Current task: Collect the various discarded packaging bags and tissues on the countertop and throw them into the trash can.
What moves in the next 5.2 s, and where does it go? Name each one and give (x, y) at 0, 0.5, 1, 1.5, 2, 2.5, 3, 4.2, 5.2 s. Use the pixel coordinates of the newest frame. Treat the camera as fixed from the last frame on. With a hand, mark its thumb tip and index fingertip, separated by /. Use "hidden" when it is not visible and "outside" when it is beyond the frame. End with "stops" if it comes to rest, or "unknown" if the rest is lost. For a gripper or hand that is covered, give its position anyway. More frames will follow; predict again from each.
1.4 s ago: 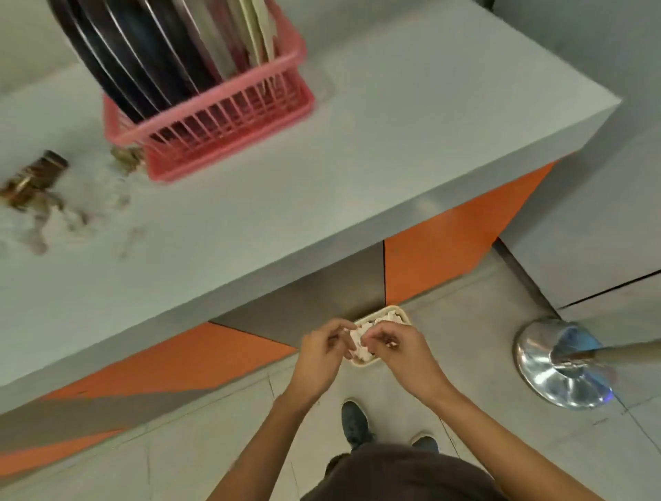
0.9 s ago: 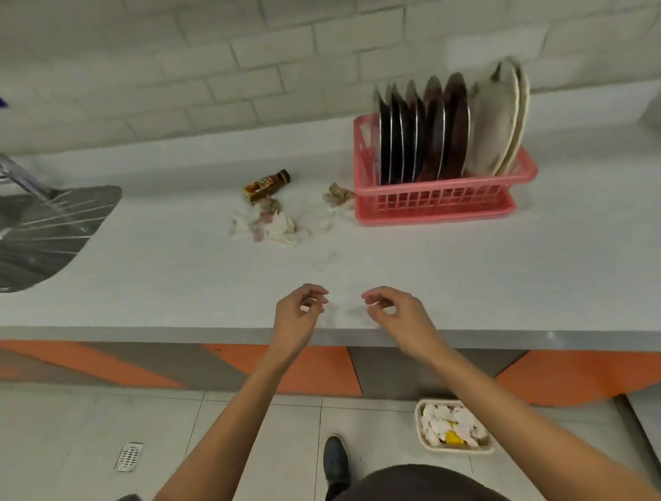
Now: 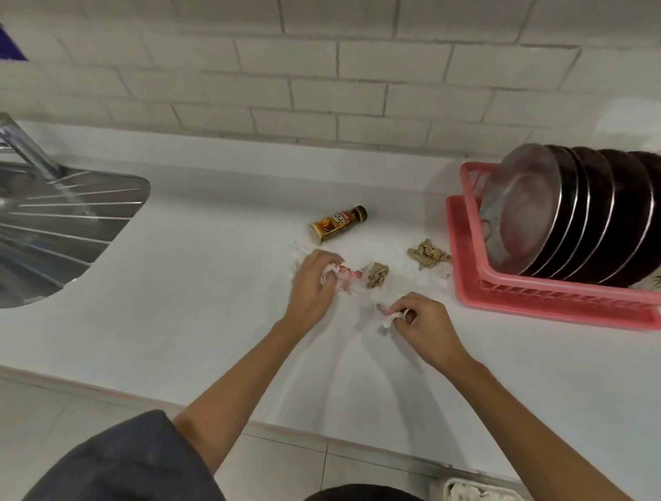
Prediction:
clear plastic bag: (413, 287) (413, 287) (413, 287) (413, 287) (413, 287) (413, 287) (413, 287) (413, 287) (395, 236)
large crumpled white tissue: (329, 272) (303, 278) (398, 309) outside outside outside outside hidden hidden
small white tissue: (393, 319) (372, 292) (439, 315) outside outside outside hidden hidden hidden
small crumpled brown paper: (377, 274) (411, 292) (456, 316) outside outside outside outside hidden hidden
twisted brown paper wad: (428, 254) (428, 254) (428, 254) (428, 254) (428, 254) (428, 254) (428, 254) (428, 254) (412, 252)
left hand: (328, 272)/(341, 261) (301, 282)/(301, 277) (395, 308)/(407, 308) outside outside outside outside (404, 378)/(417, 369) (351, 232)/(341, 200)
right hand: (401, 321)/(389, 320) (391, 295)/(373, 294) (449, 324)/(433, 315) outside outside outside outside (482, 389)/(475, 379) (420, 248)/(416, 238)

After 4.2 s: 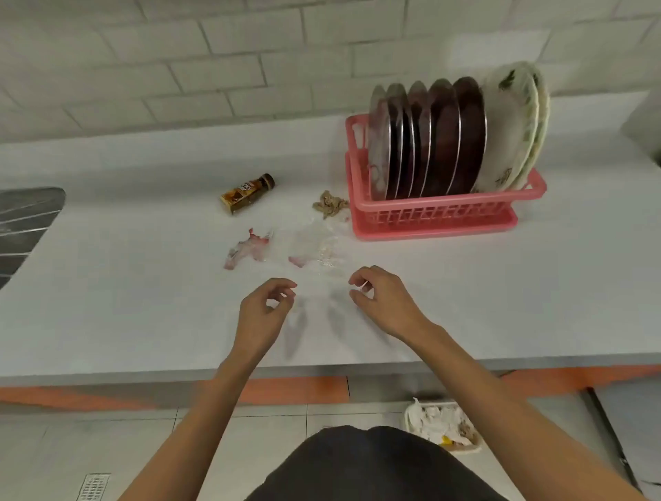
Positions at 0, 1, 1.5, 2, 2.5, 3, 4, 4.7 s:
small brown drink bottle: (247, 193) (250, 188) (245, 249) (291, 276) (395, 315) (473, 423) (431, 413) hidden
red-printed plastic wrapper: (248, 249) (248, 249) (248, 263) (297, 307) (438, 351) (502, 468) hidden hidden
clear plastic bag: (316, 246) (291, 190) (301, 222) (329, 261) (483, 341) (502, 431) (468, 433) hidden
twisted brown paper wad: (329, 204) (315, 203) (321, 221) (355, 269) (441, 371) (525, 469) hidden hidden
left hand: (289, 298)/(297, 287) (253, 195)/(239, 168) (239, 263)/(238, 251) (294, 295)/(283, 270) (423, 342)/(406, 326) (500, 452)/(484, 423) (434, 424)/(427, 405) (502, 439)/(499, 437)
right hand: (353, 292)/(350, 287) (313, 197)/(310, 189) (321, 221)/(316, 217) (347, 264)/(342, 261) (501, 357)/(502, 360) (519, 446)/(528, 457) (486, 419)/(481, 417) (473, 474)/(469, 473)

